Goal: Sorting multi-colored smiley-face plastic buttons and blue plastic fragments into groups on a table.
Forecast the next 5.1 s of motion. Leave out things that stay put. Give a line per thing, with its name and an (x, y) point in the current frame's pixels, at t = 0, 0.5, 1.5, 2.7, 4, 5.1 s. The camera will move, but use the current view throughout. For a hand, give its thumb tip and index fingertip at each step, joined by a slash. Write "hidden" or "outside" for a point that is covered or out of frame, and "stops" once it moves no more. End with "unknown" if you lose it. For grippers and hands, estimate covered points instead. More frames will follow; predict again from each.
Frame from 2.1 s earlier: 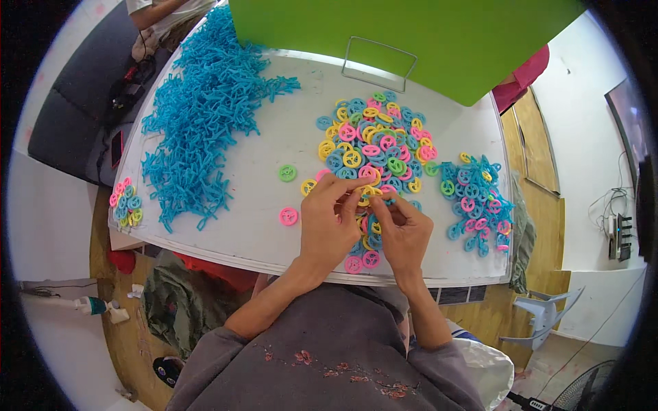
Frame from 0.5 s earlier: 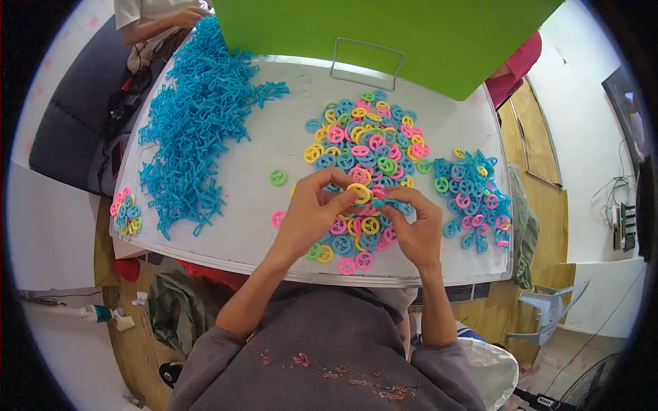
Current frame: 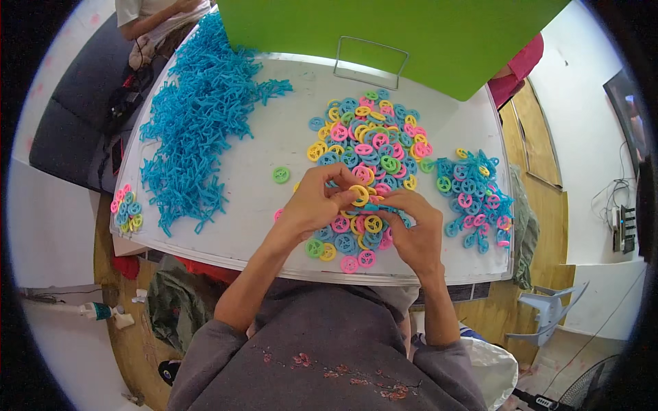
blue plastic frame piece: (378, 209) (390, 199) (380, 201) (383, 214) (382, 214) (379, 210)
left hand: (357, 193)/(359, 187) (359, 195)/(364, 187) (353, 200)/(362, 184) (358, 201)/(362, 188) (354, 207)/(354, 201) (351, 206)/(355, 196)
right hand: (386, 212)/(383, 198) (381, 208)/(381, 197) (377, 209)/(381, 195) (384, 220)/(394, 199) (378, 223)/(379, 213) (378, 217)/(380, 205)

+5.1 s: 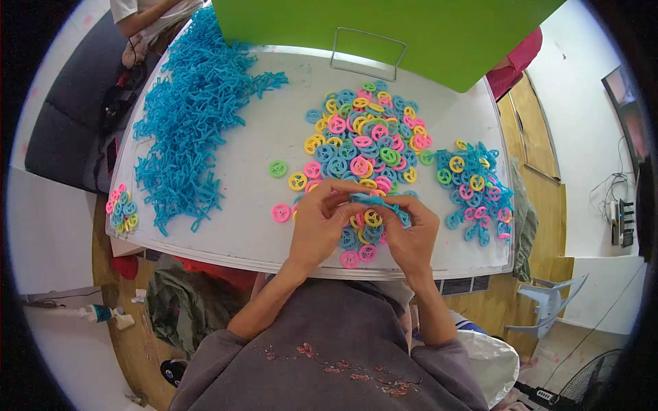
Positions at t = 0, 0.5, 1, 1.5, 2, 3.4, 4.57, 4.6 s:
blue plastic frame piece: (380, 203) (407, 213) (400, 199) (387, 195) (395, 208) (376, 195) (372, 192) (372, 192)
yellow plastic button: (362, 198) (373, 200) (385, 203) (381, 197) (377, 192) (375, 190) hidden hidden
blue plastic button: hidden (351, 180) (357, 184) (363, 189) (365, 197) (362, 191) (358, 188) (357, 188)
left hand: (351, 200)/(355, 189) (353, 194)/(352, 173) (358, 187)/(351, 174) (361, 187)/(371, 179) (363, 197)/(371, 183) (349, 187)/(358, 178) (342, 179)/(354, 174) (341, 179)/(354, 173)
right hand: (379, 210)/(381, 198) (397, 218)/(391, 211) (391, 204)/(391, 194) (388, 202)/(389, 188) (383, 208)/(382, 196) (373, 194)/(374, 187) (370, 198)/(371, 185) (372, 199)/(372, 185)

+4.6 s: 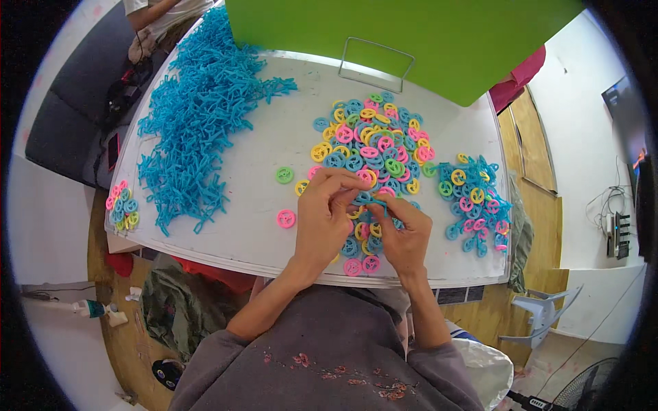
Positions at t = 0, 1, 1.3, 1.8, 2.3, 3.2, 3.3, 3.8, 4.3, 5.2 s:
blue plastic frame piece: (376, 201) (414, 201) (492, 181) hidden hidden hidden hidden hidden hidden hidden
blue plastic button: (363, 197) (401, 201) hidden hidden hidden hidden hidden hidden hidden hidden
blue plastic frame piece: (286, 85) (286, 85) (286, 85) (297, 87) (286, 93) (371, 198) (371, 197) (367, 208) stops
yellow plastic button: (301, 188) (301, 188) (301, 188) (301, 188) (301, 188) (301, 188) (306, 186) (329, 203) (336, 214) (338, 211)
left hand: (347, 188)/(361, 183) (351, 193)/(352, 169) (269, 99)/(277, 85) (289, 94)/(292, 84) (283, 99)/(285, 88) (316, 180)/(321, 162) (307, 185)/(311, 171) (327, 200)/(324, 193) (338, 211)/(334, 205) (338, 212)/(338, 205)
right hand: (376, 209)/(376, 195) (428, 208)/(432, 198) (491, 185)/(495, 181) (483, 187)/(489, 179) (478, 190)/(480, 182) (363, 208)/(362, 192) (368, 206)/(367, 190) (362, 213)/(365, 202) (354, 221)/(357, 211) (354, 217)/(360, 210)

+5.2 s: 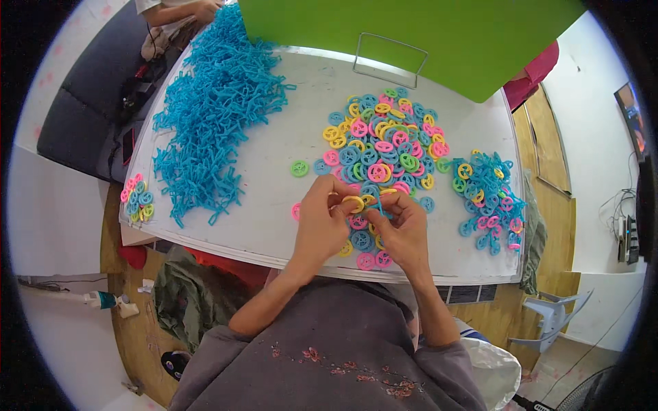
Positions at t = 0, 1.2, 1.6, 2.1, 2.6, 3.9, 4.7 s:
blue plastic frame piece: (377, 204) (376, 201) (372, 201) (372, 216) (394, 192) (390, 192) (391, 199)
yellow plastic button: (353, 204) (362, 196) (359, 197) (367, 205) (397, 206) hidden hidden
yellow plastic button: (331, 134) (331, 134) (331, 134) (331, 134) (333, 137) (368, 195) (369, 196)
left hand: (352, 205)/(352, 199) (351, 194)/(357, 186) (346, 191)/(352, 188) (358, 197)/(365, 193) (328, 134)/(326, 126) (362, 194)/(367, 186) (359, 191)/(365, 183)
right hand: (368, 211)/(374, 204) (367, 204)/(372, 201) (369, 205)/(373, 196) (375, 224)/(370, 199) (399, 189)/(393, 188) (384, 198)/(386, 192) (387, 202)/(392, 196)

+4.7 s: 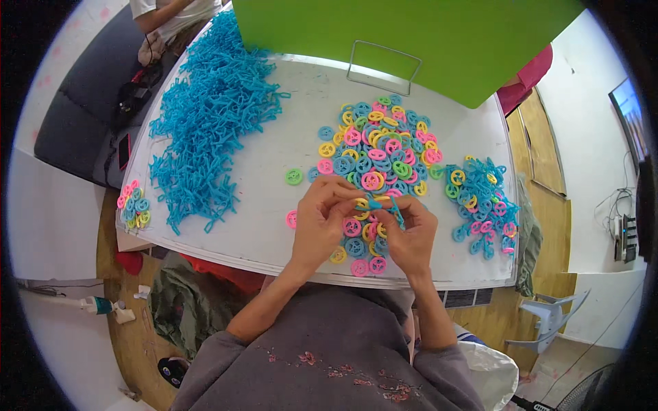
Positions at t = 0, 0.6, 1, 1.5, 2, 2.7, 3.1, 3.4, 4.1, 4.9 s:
blue plastic frame piece: (385, 206) (415, 206) (499, 191) hidden hidden hidden hidden hidden hidden hidden
yellow plastic button: (362, 203) (391, 208) hidden hidden hidden hidden hidden hidden hidden hidden
blue plastic frame piece: (280, 97) (280, 97) (282, 95) (379, 195) (474, 218) (446, 217) (446, 216) (425, 217) (406, 214) (402, 213)
yellow plastic button: hidden hidden hidden (423, 185) (423, 185) (423, 185) (419, 175) (404, 206) (384, 207) (386, 208)
left hand: (352, 199)/(358, 190) (352, 199)/(354, 180) (277, 113)/(278, 109) (358, 183)/(359, 175) (428, 164)/(443, 149) (406, 168)/(419, 155) (411, 182)/(416, 172) (396, 202)/(400, 194) (378, 204)/(381, 200) (372, 205)/(379, 201)
right hand: (381, 209)/(385, 203) (418, 211)/(419, 203) (507, 182)/(507, 185) (436, 218)/(456, 196) (467, 220)/(464, 215) (436, 215)/(433, 206) (433, 218)/(437, 211) (416, 219)/(418, 212) (395, 218)/(397, 211) (395, 211)/(389, 212)

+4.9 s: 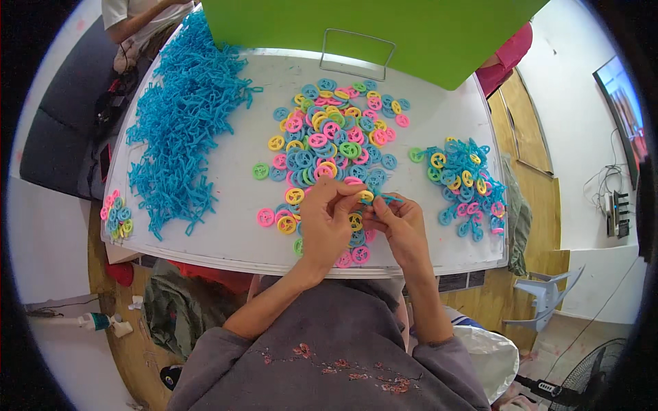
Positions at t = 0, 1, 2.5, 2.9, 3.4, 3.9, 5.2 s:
blue plastic frame piece: (382, 199) (411, 217) (396, 199) (390, 197) (383, 203) (378, 206) (370, 199)
yellow plastic button: (365, 196) (404, 226) (388, 217) (388, 222) hidden hidden hidden
yellow plastic button: hidden (347, 192) (367, 194) (367, 200) (364, 197) (367, 199) (356, 191)
left hand: (352, 194)/(359, 189) (359, 203)/(356, 187) (360, 192)/(366, 181) (359, 199)/(367, 186) (357, 196)/(361, 182) (360, 197)/(363, 186) (348, 188)/(350, 176)
right hand: (376, 198)/(370, 200) (401, 226)/(405, 214) (384, 201)/(390, 180) (381, 204)/(380, 185) (380, 206)/(381, 194) (375, 208)/(377, 199) (371, 201)/(372, 189)

